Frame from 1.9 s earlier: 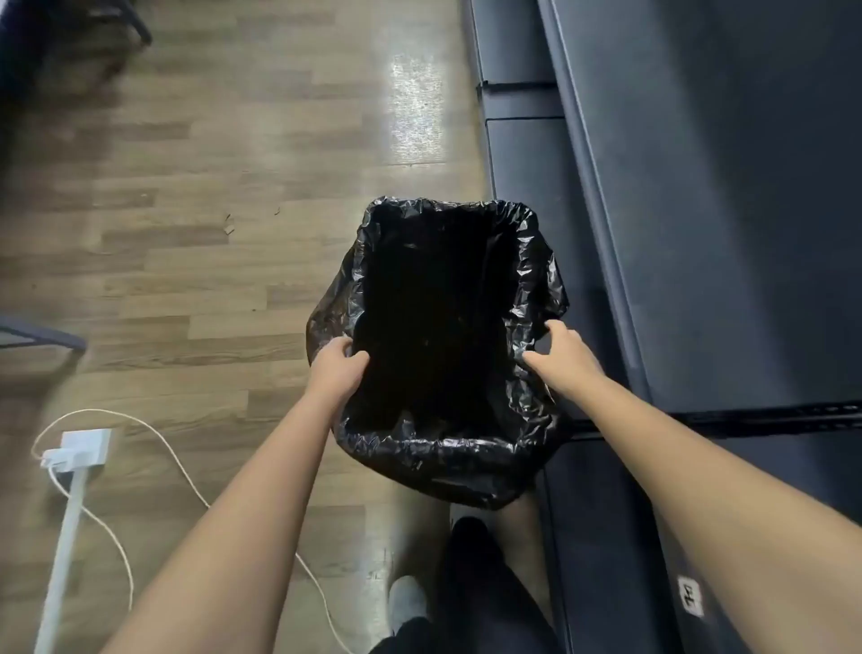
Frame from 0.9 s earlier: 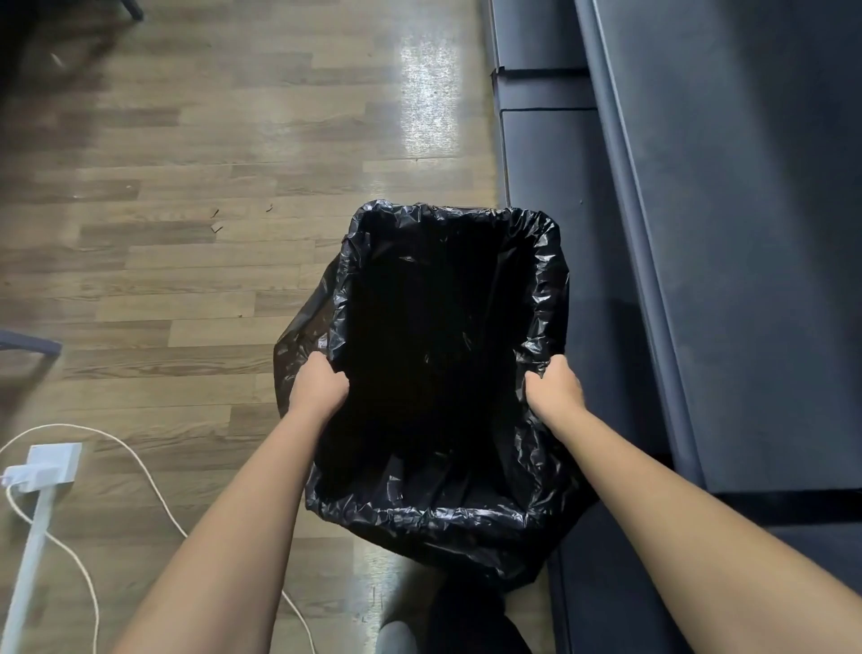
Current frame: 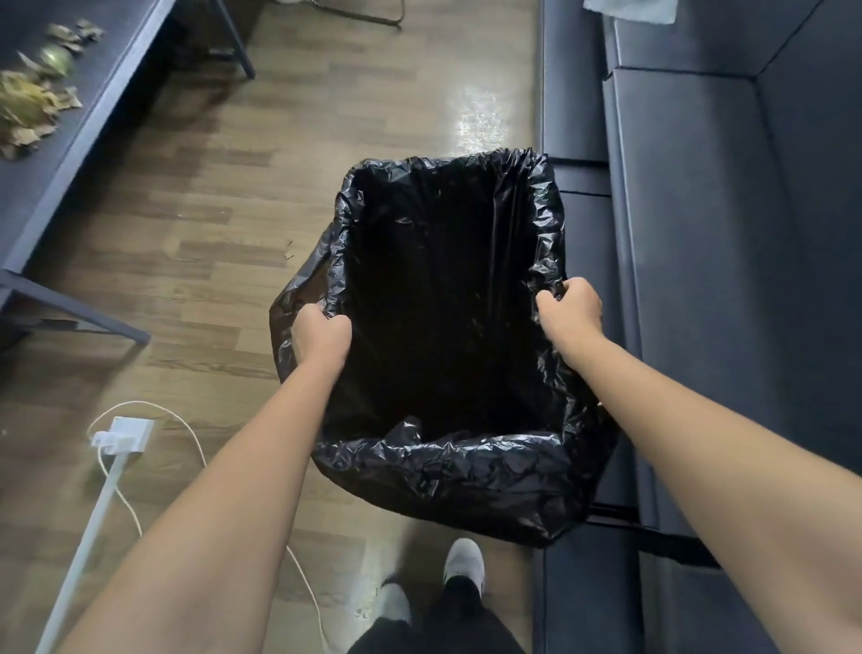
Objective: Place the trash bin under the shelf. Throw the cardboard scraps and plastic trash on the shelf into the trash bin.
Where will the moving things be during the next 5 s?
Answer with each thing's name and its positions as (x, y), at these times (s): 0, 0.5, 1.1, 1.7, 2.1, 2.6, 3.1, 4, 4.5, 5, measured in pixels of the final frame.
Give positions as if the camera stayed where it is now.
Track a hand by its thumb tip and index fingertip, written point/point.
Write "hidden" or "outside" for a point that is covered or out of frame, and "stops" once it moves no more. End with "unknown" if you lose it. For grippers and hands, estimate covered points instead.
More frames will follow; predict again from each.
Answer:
trash bin with black liner: (444, 334) (352, 206) (286, 39) outside outside outside (125, 12) (145, 47) outside outside
left hand: (334, 324)/(317, 317) (267, 223)/(258, 226) (214, 106)/(209, 117) (159, 70)/(163, 74) (121, 72)/(127, 80) (129, 85)/(129, 76) (140, 106)/(139, 96) (162, 128)/(163, 129) (96, 40)/(80, 57) outside
right hand: (547, 294)/(555, 297) (444, 177)/(450, 178) (361, 48)/(365, 39) outside outside (144, 4)/(150, 5) (164, 39)/(170, 41) (182, 58)/(187, 59) (109, 9)/outside outside

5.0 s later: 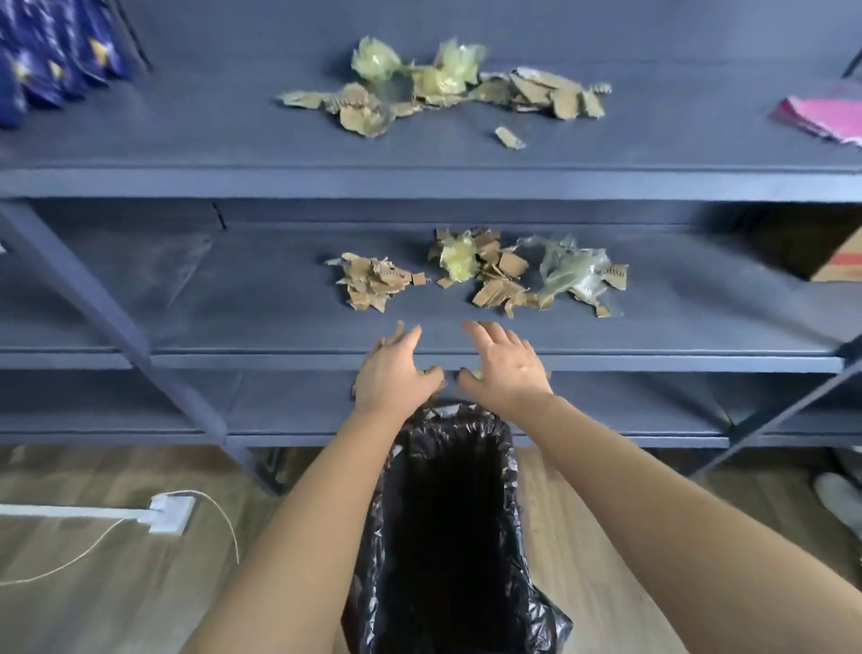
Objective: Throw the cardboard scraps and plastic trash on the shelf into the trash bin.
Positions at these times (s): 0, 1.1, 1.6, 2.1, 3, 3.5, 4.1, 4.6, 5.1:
bunch of cardboard scraps and yellow plastic: (485, 84) (485, 84) (485, 84) (491, 80) (494, 52) (502, 17) outside outside (474, 126)
left hand: (435, 362)/(416, 318) (445, 56)/(413, 13) (465, 77)/(430, 35) (480, 78)/(445, 52) (490, 38)/(491, 70) outside/(516, 19) outside outside/(505, 0) (475, 129)/(499, 136)
right hand: (457, 365)/(464, 315) (529, 61)/(539, 5) (551, 83)/(562, 50) (517, 72)/(522, 70) (506, 35)/(505, 24) (510, 0)/(504, 2) outside outside (488, 131)/(486, 112)

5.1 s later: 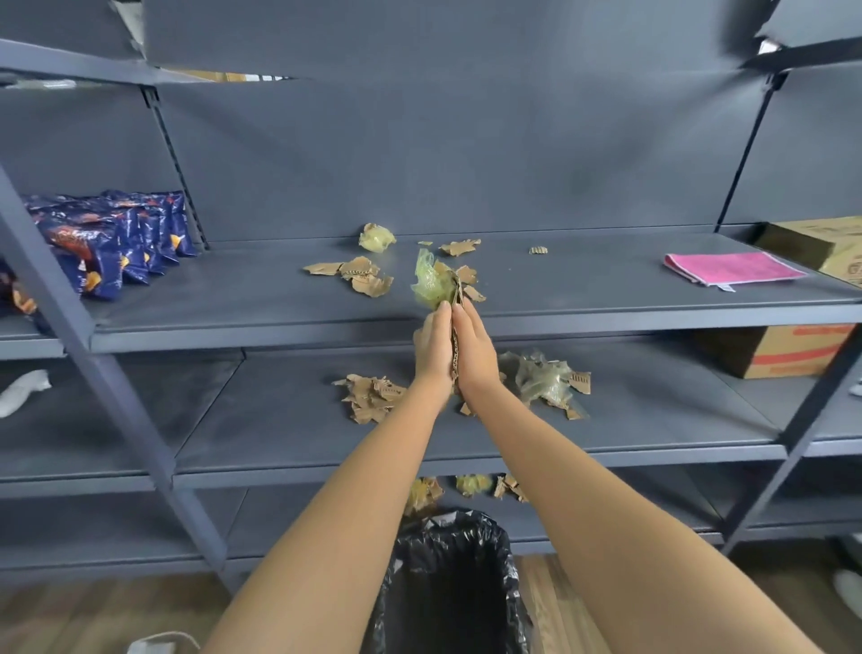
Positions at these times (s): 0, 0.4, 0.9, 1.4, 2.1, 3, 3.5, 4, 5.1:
bunch of cardboard scraps and yellow plastic: (444, 303) (443, 376) (446, 518) (442, 557) (437, 580) hidden hidden hidden hidden
left hand: (445, 305)/(462, 305) (444, 384)/(458, 383) (450, 522)/(456, 520) (449, 565)/(454, 559) (450, 586)/(441, 585) (421, 434)/(412, 423) (413, 308)/(401, 299) (396, 255)/(367, 244) (392, 249)/(379, 234)
right hand: (453, 306)/(452, 291) (453, 383)/(455, 364) (455, 523)/(452, 502) (451, 565)/(448, 544) (451, 591)/(459, 565) (429, 443)/(433, 414) (452, 308)/(457, 283) (464, 245)/(468, 231) (398, 247)/(399, 233)

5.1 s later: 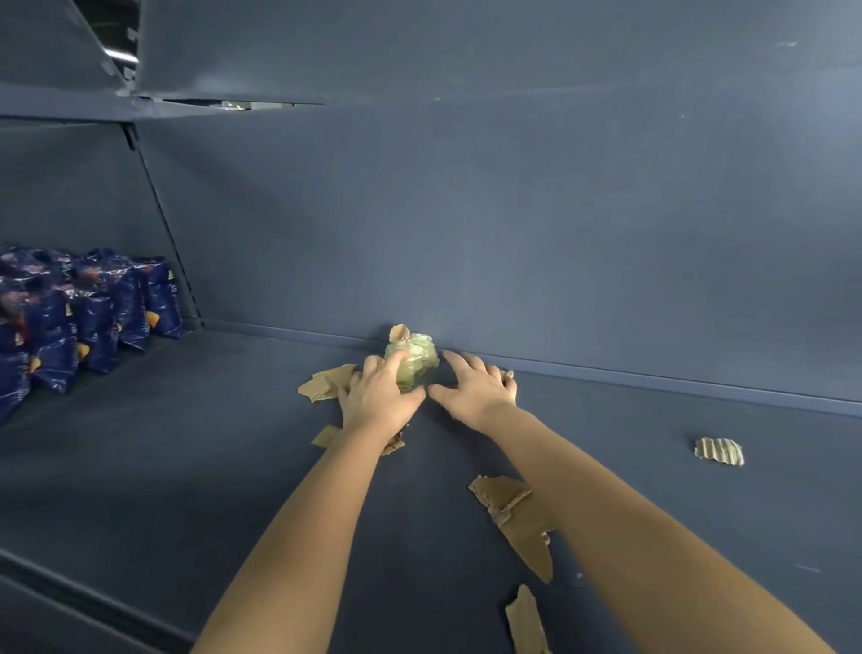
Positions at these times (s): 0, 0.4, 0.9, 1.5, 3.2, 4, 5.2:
yellow plastic wad with cardboard bits: (412, 356) (384, 375) (398, 387) (418, 386) hidden hidden hidden
left hand: (418, 383)/(406, 351) (377, 374)/(364, 342) (370, 375)/(372, 381) (373, 364)/(391, 376) unknown
right hand: (429, 383)/(443, 348) (401, 369)/(413, 341) (384, 383)/(389, 370) (395, 374)/(405, 364) unknown

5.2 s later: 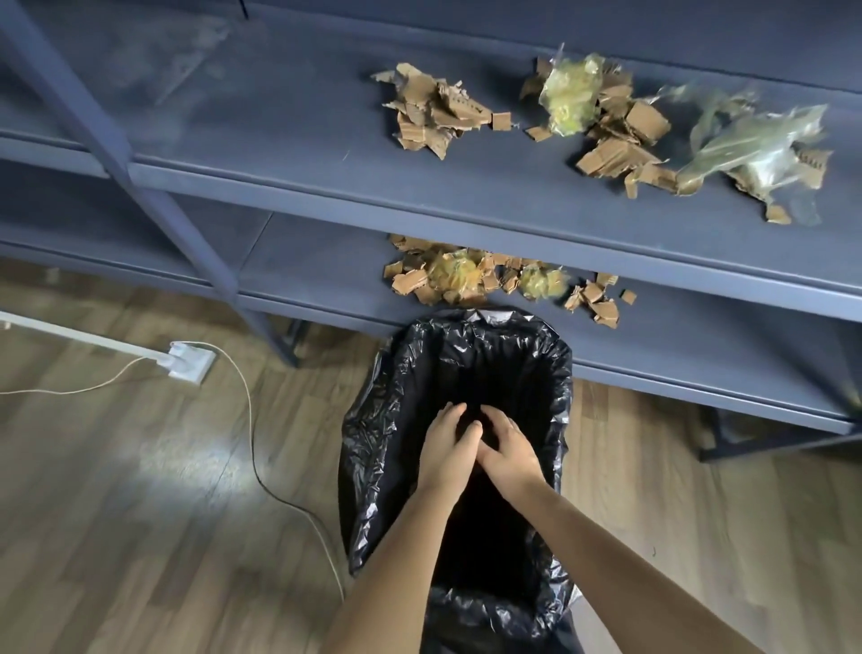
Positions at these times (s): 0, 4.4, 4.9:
right hand: (468, 435)/(481, 401) (462, 413)/(457, 396) (483, 416)/(490, 393)

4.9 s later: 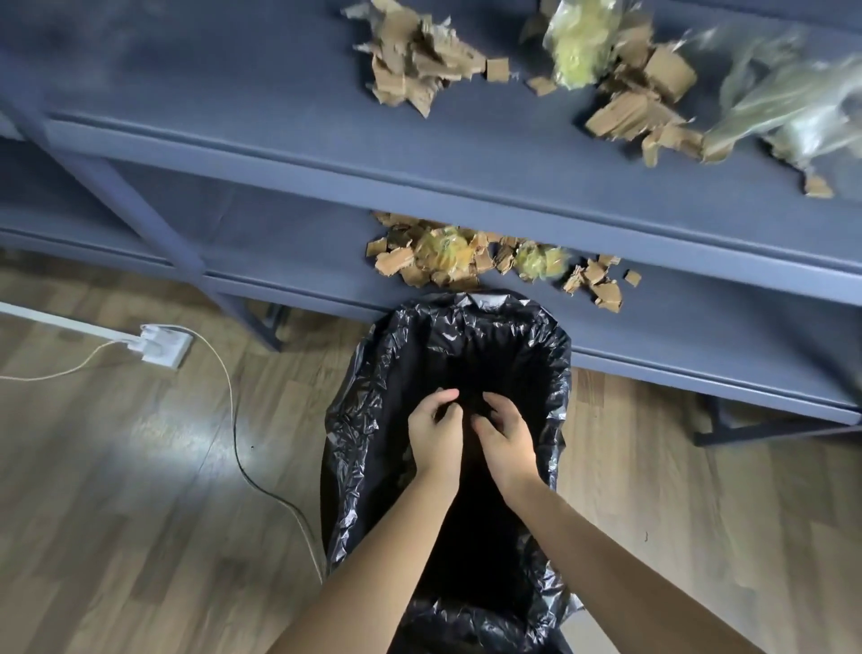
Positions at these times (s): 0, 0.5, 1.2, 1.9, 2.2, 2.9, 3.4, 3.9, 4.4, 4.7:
handful of flat cardboard scraps: hidden outside outside outside outside outside outside hidden (562, 296) (497, 381)
handful of small cardboard bits: hidden outside outside outside outside outside outside hidden (622, 312) (531, 399)

